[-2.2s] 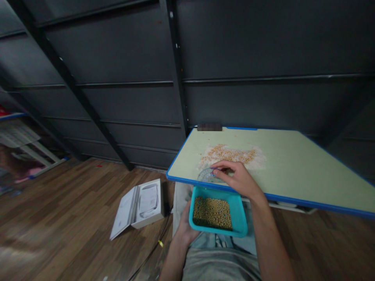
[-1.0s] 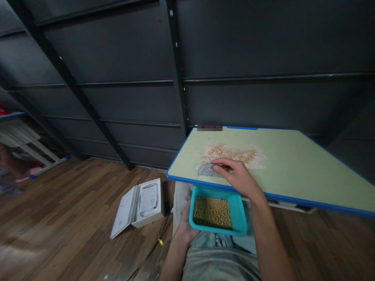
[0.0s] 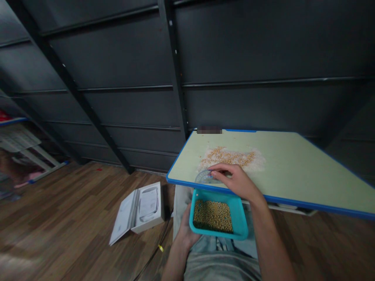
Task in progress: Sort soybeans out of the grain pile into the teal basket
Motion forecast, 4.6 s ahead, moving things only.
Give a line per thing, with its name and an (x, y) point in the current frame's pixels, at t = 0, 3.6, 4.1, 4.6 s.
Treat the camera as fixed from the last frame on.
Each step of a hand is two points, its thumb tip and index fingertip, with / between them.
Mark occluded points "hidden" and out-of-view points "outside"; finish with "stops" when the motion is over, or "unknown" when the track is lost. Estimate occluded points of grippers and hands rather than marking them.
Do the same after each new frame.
clear plastic protractor: (206, 177) (245, 160) (240, 163) (236, 164)
right hand: (212, 174)/(206, 172) (253, 159)/(246, 158) (247, 163)/(242, 157) (243, 163)/(238, 157)

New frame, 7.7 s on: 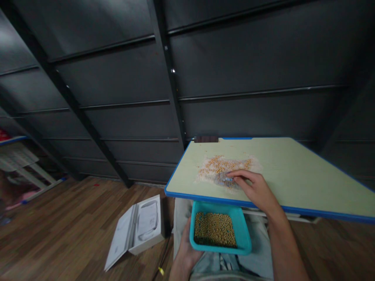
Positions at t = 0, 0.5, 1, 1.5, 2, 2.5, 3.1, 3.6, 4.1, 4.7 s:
clear plastic protractor: (224, 180) (226, 187) (225, 179) (228, 173) (225, 180) stops

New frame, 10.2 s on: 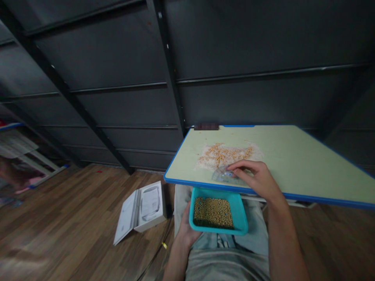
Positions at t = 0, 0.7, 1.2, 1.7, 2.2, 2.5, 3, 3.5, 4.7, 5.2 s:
clear plastic protractor: (223, 175) (226, 164) (226, 164) (224, 167) (223, 167) (223, 168) (223, 168) (221, 171) (221, 173) (227, 161)
right hand: (234, 170)/(227, 171) (237, 163)/(229, 163) (237, 163)/(229, 163) (236, 165)/(227, 165) (235, 165)/(226, 165) (234, 166)/(225, 165) (234, 166)/(226, 166) (233, 168)/(225, 169) (231, 169)/(224, 170) (237, 161)/(230, 160)

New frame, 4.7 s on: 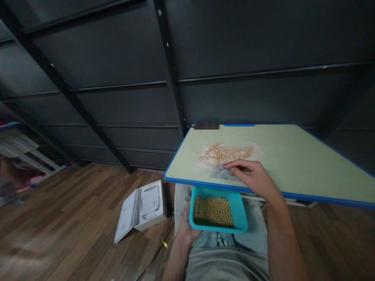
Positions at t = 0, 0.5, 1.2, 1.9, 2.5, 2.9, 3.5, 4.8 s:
clear plastic protractor: (221, 172) (227, 160) (224, 165) (222, 169) (222, 173) (222, 171) (226, 164) (221, 172)
right hand: (231, 169)/(225, 169) (237, 160)/(230, 159) (236, 163)/(226, 163) (233, 166)/(224, 166) (233, 168)/(225, 169) (232, 167)/(225, 167) (236, 162)/(228, 162) (232, 168)/(225, 169)

